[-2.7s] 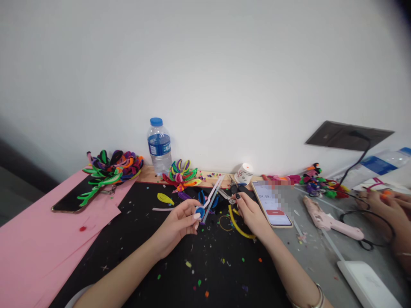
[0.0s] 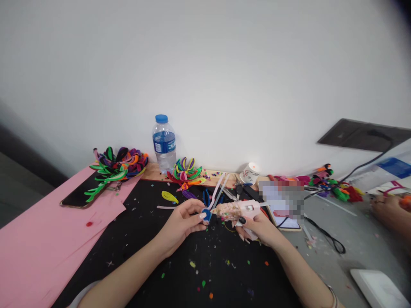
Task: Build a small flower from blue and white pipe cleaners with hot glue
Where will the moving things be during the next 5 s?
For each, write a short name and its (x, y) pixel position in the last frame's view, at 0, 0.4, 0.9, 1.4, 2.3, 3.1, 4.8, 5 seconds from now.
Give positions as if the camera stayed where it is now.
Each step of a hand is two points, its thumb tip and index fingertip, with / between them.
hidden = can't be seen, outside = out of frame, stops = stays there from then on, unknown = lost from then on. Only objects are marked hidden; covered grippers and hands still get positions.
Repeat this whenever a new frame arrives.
pink hot glue gun: (243, 210) (242, 209) (242, 208) (242, 208) (242, 208) (242, 209) (285, 197) (303, 200)
right hand: (237, 218)/(237, 224) (238, 217)/(236, 221) (238, 216)/(238, 226) (237, 216)/(240, 228) (238, 215)/(241, 228) (237, 217)/(240, 227) (277, 206)/(276, 214) (298, 206)/(298, 204)

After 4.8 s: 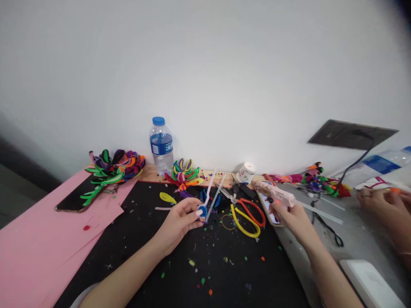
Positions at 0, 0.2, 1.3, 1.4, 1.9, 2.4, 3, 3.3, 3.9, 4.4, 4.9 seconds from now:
blue and white pipe cleaner flower: (202, 211) (202, 211) (207, 221) (206, 219) (204, 215) (202, 212) stops
pink hot glue gun: (278, 194) (295, 197) (310, 215) stops
left hand: (201, 212)/(201, 204) (201, 212)/(201, 206) (208, 220)/(208, 216) (206, 218)/(207, 214) (204, 215)/(204, 211) (201, 213)/(202, 207) stops
right hand: (271, 203)/(271, 211) (291, 203)/(292, 201) (222, 204)/(219, 206) (222, 207)/(220, 207) (222, 211)/(218, 211) (219, 215)/(215, 215) (215, 218)/(212, 223) stops

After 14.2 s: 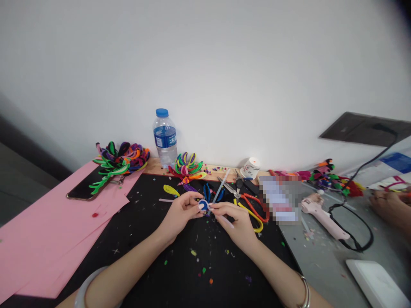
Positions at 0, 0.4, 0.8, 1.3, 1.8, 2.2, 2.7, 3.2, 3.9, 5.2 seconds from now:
blue and white pipe cleaner flower: (204, 205) (204, 205) (209, 210) (211, 215) (212, 220) (214, 227) (215, 230) (212, 218) (215, 227) (215, 228)
left hand: (204, 206)/(203, 198) (205, 205)/(205, 198) (208, 211)/(209, 205) (212, 216)/(211, 209) (213, 218)/(211, 213) (215, 227)/(213, 221) (216, 230)/(214, 225) (213, 217)/(211, 212) (217, 228)/(215, 221) (215, 227)/(213, 223)
right hand: (216, 214)/(212, 217) (220, 211)/(215, 211) (220, 209)/(218, 208) (219, 209)/(218, 210) (221, 209)/(221, 210) (220, 209)/(223, 214) (218, 212)/(222, 217) (229, 198)/(226, 198) (220, 211)/(223, 214) (219, 213)/(224, 216)

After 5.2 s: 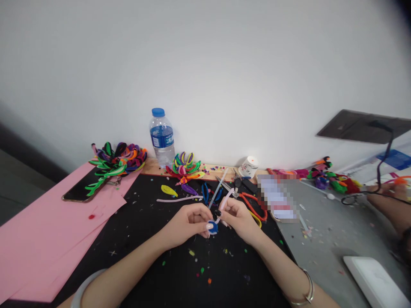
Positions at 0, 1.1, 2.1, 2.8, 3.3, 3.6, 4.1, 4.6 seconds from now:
left hand: (213, 226)/(211, 223) (212, 227)/(210, 223) (212, 225)/(210, 222) (212, 226)/(210, 221) (212, 224)/(210, 216) (211, 224)/(209, 208) (211, 224)/(210, 219) (211, 224)/(211, 213)
right hand: (217, 212)/(222, 216) (214, 216)/(222, 217) (214, 214)/(220, 226) stops

